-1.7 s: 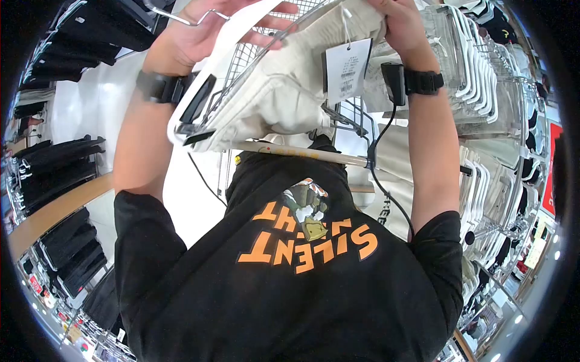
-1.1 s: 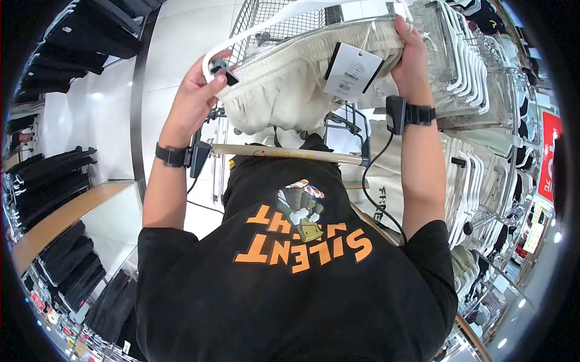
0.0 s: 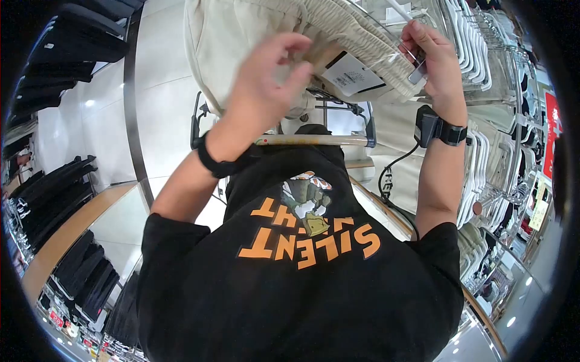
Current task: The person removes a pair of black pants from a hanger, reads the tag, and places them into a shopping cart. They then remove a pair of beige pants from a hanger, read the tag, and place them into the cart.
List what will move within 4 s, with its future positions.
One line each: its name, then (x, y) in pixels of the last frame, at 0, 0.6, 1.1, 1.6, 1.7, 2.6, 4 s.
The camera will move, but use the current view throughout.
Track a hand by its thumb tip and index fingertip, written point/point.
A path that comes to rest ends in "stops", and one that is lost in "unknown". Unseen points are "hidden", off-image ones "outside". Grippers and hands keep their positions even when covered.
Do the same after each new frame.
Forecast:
beige pants with tag: (272, 27) (318, 60) (347, 81) (346, 79) (346, 88) (384, 95) (345, 100)
white clip hanger: (391, 5) (420, 65) (426, 99) (430, 101) (425, 105) (440, 124) (433, 129)
left hand: (308, 66)/(298, 42) (369, 121)/(363, 110) (376, 156)/(375, 115) (377, 160)/(376, 119) (377, 164)/(377, 124) (394, 159)/(396, 125) (370, 128)/(390, 135)
right hand: (412, 23)/(402, 34) (433, 39)/(423, 52) (434, 56)/(423, 68) (436, 61)/(423, 73) (434, 63)/(420, 74) (452, 89)/(438, 95) (441, 95)/(426, 102)

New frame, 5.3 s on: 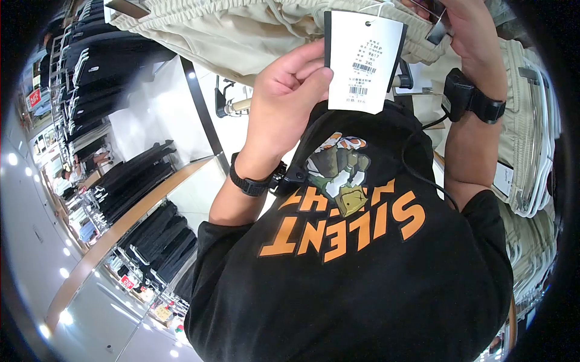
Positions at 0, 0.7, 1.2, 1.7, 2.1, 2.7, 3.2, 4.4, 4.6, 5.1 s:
beige pants with tag: (258, 32) (289, 38) (307, 54) (304, 59) (301, 57) (295, 61) (292, 69) outside outside (305, 14)
white clip hanger: (435, 25) outside outside (301, 2) outside (287, 14) (252, 32) (498, 38) (500, 43) (473, 37)
left hand: (327, 72)/(332, 43) (206, 58)/(182, 53) (208, 49)/(215, 42) (216, 50)/(221, 44) (224, 44)/(226, 39) (244, 43)/(244, 41) (249, 57)/(242, 53) unknown
right hand: outside outside outside/(389, 13) (399, 33)/(391, 32) (424, 15)/(412, 3) (323, 10)/outside (245, 27)/(241, 24) unknown

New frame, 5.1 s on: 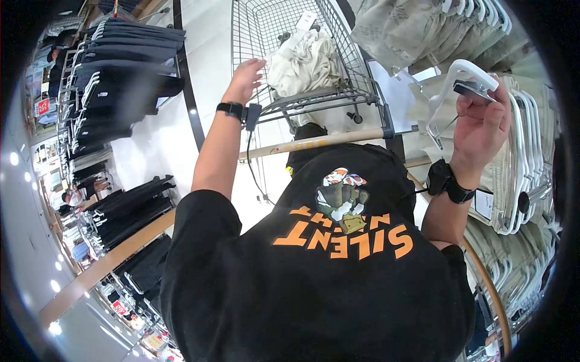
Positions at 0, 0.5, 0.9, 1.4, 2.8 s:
white clip hanger: (441, 95) (380, 76) (319, 130) (274, 134) (264, 174)
left hand: (264, 60)/(259, 62) (316, 129)/(300, 89) (233, 164)/(274, 144) (262, 188)/(269, 172) (265, 195)/(262, 179)
right hand: (502, 111)/(488, 75) (426, 79)/(405, 44) (273, 205)/(260, 184) (284, 228)/(266, 215) (337, 108)/(342, 108)

